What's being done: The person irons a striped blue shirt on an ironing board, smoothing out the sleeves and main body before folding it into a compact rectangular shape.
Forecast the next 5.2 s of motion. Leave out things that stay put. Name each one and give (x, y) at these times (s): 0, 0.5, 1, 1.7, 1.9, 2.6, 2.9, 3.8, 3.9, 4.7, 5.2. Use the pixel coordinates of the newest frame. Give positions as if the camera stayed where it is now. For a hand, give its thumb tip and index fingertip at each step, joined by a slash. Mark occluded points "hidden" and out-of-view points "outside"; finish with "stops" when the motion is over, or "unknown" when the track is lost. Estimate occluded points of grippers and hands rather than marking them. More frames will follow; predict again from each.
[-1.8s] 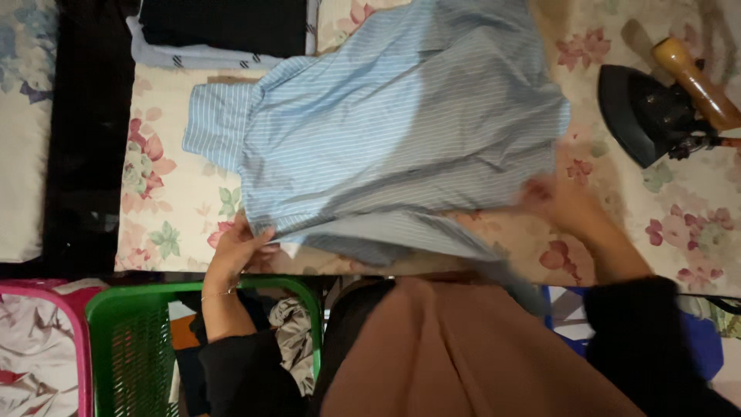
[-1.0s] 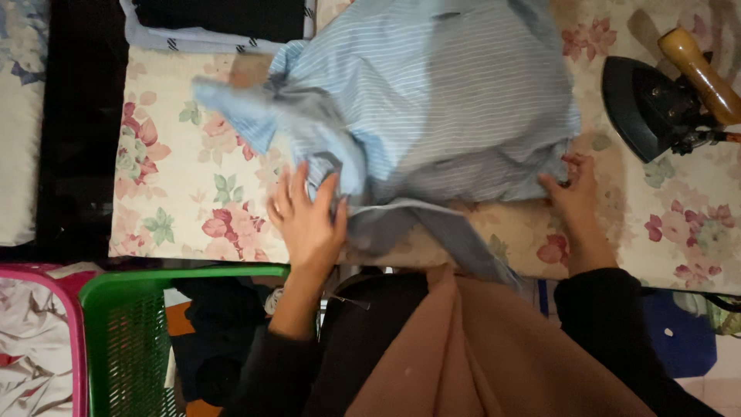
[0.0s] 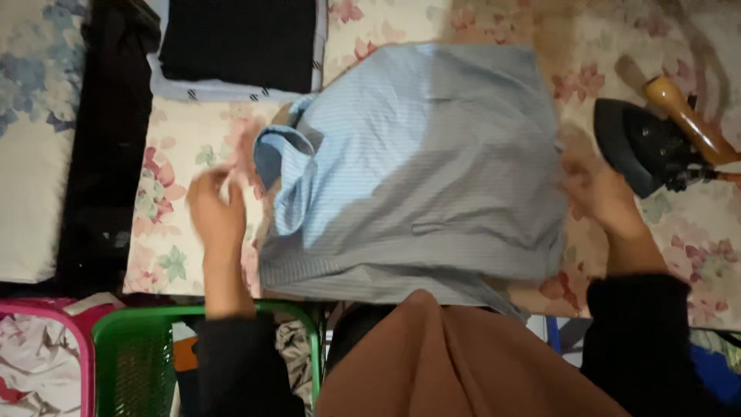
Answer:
striped blue shirt: (417, 174) (427, 177) (433, 202) (439, 205) (428, 180) (423, 168) (411, 157) (398, 136) (392, 134) (394, 136) (391, 141)
left hand: (237, 191)/(232, 180) (309, 122)/(306, 113) (308, 222)/(309, 216) (363, 114)/(362, 95) (309, 43)/(309, 50) (321, 78)/(310, 79) (266, 40)/(264, 51) (251, 101)/(237, 100) (215, 113)/(206, 123) (274, 204)/(263, 225) (267, 222)/(263, 238)
right hand: (556, 187)/(565, 175) (521, 86)/(533, 67) (595, 137)/(593, 118) (576, 171)/(575, 155) (599, 108)/(597, 114) (527, 91)/(544, 86) (537, 53)/(541, 59) (523, 147)/(539, 128) (524, 155)/(541, 133) (570, 158)/(568, 154) (554, 111)/(570, 110)

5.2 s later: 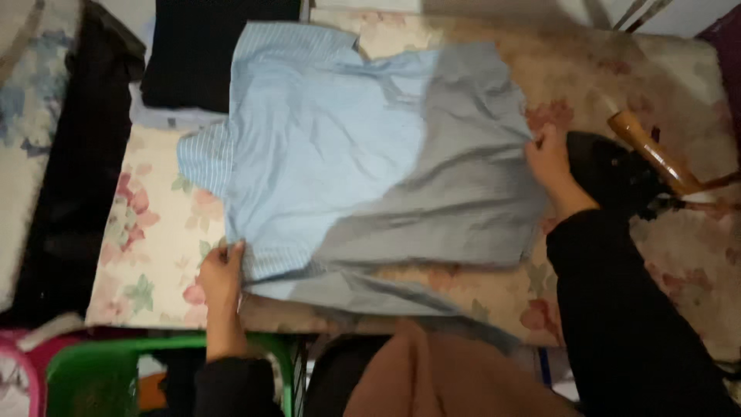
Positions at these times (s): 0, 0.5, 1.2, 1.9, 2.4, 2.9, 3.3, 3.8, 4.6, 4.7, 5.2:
left hand: (241, 249)/(237, 265) (242, 245)/(233, 258) (331, 318)/(333, 308) (259, 252)/(236, 257) (239, 247)/(224, 251) (263, 231)/(250, 225) (282, 224)/(241, 212) (298, 184)/(267, 163) (445, 174)/(429, 168) (425, 168)/(418, 163) (375, 155)/(375, 156)
right hand: (525, 141)/(539, 141) (542, 163)/(550, 143) (524, 242)/(532, 248) (514, 258)/(548, 240) (522, 262)/(523, 244) (455, 229)/(458, 207) (514, 211)/(533, 193) (494, 180)/(501, 163) (435, 212)/(436, 204) (456, 183)/(458, 178) (534, 161)/(541, 159)

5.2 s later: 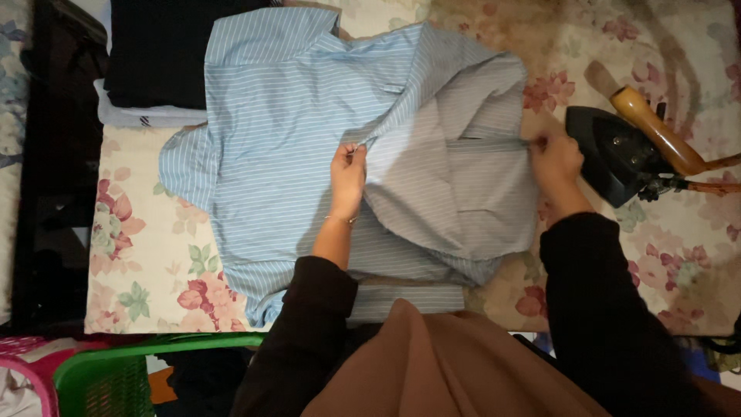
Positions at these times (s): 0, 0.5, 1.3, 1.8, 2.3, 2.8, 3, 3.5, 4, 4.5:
striped blue shirt: (353, 160) (356, 161) (352, 159) (351, 162) (353, 163) (364, 161) (364, 163) stops
left hand: (364, 150)/(365, 151) (369, 157)/(369, 157) (369, 157)/(369, 156) (385, 151)/(387, 159) (496, 239)/(500, 229) (529, 299)/(546, 289) (526, 289)/(540, 278) (530, 297)/(536, 287) (326, 178)/(300, 157) (288, 184)/(262, 162)
right hand: (533, 146)/(541, 143) (525, 118)/(531, 112) (530, 162)/(540, 155) (529, 147)/(543, 123) (479, 121)/(502, 124) (539, 86)/(549, 80) (530, 96)/(537, 90) (528, 98)/(547, 72) (459, 170)/(469, 145) (612, 128)/(637, 108)

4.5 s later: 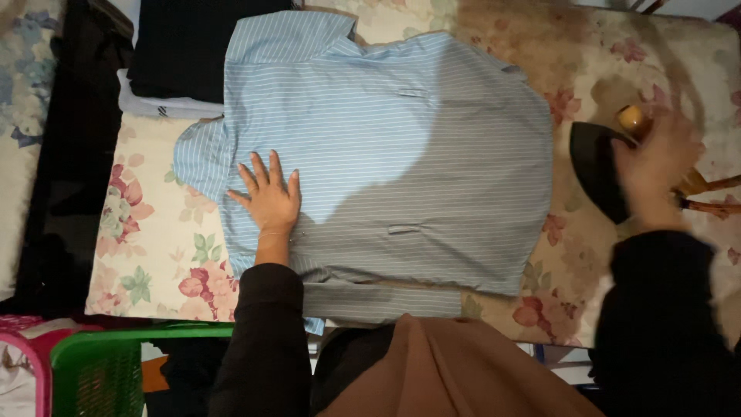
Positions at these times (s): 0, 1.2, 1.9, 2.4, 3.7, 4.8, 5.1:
striped blue shirt: (373, 166) (373, 166) (370, 167) (361, 175) stops
black iron with wooden handle: (619, 168) (529, 172) (440, 157) (344, 163) (337, 172) (495, 201) (522, 199)
left hand: (296, 178)/(272, 156) (201, 182)/(160, 175) (198, 179)/(188, 155) (199, 172)/(188, 156) (183, 183)/(190, 161) (241, 186)/(214, 172) (265, 205)/(246, 188)
right hand: (615, 142)/(641, 123) (549, 174)/(549, 145) (461, 160)/(462, 142) (357, 167)/(348, 131) (353, 161)/(356, 139) (513, 195)/(520, 184) (529, 197)/(547, 182)

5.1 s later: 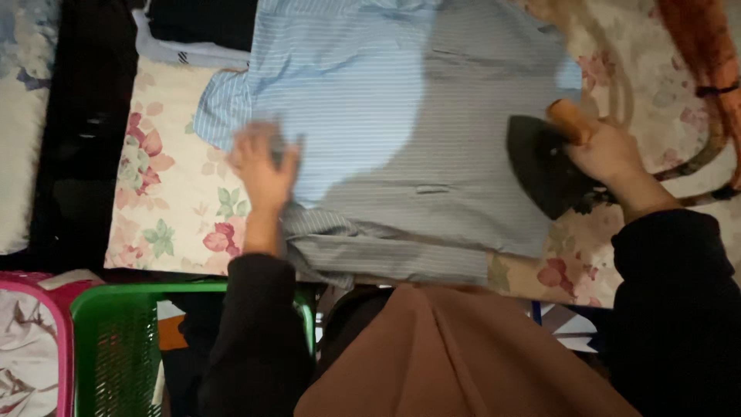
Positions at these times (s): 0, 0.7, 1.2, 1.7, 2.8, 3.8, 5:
striped blue shirt: (399, 130) (402, 138) (403, 139) (401, 142) (403, 142) (414, 145) (407, 141)
black iron with wooden handle: (556, 160) (606, 148) (636, 143) stops
left hand: (300, 155)/(278, 138) (382, 256)/(379, 247) (374, 253)/(377, 249) (371, 253)/(375, 253) (257, 208)/(246, 212) (371, 260)/(361, 253) (295, 232)/(276, 241)
right hand: (563, 159)/(581, 144) (616, 124)/(649, 115) (529, 234)/(548, 256) (533, 245)/(545, 250) (497, 216)/(511, 192) stops

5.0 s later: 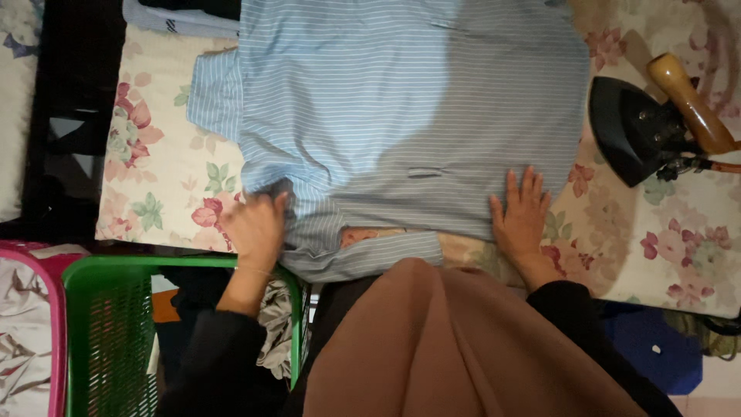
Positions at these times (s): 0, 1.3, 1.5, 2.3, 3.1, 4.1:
black iron with wooden handle: (646, 125) (646, 125) (646, 125) (646, 125) (646, 133) (502, 203)
left hand: (286, 207)/(267, 216) (241, 137)/(240, 157) (228, 138)/(235, 154) (237, 134)/(218, 143) (253, 164)/(234, 172) (228, 156)/(223, 172)
right hand: (493, 204)/(512, 179) (495, 197)/(517, 170) (494, 197)/(516, 171) (503, 192)/(519, 171) (671, 125)/(679, 117) (522, 219)/(519, 188)

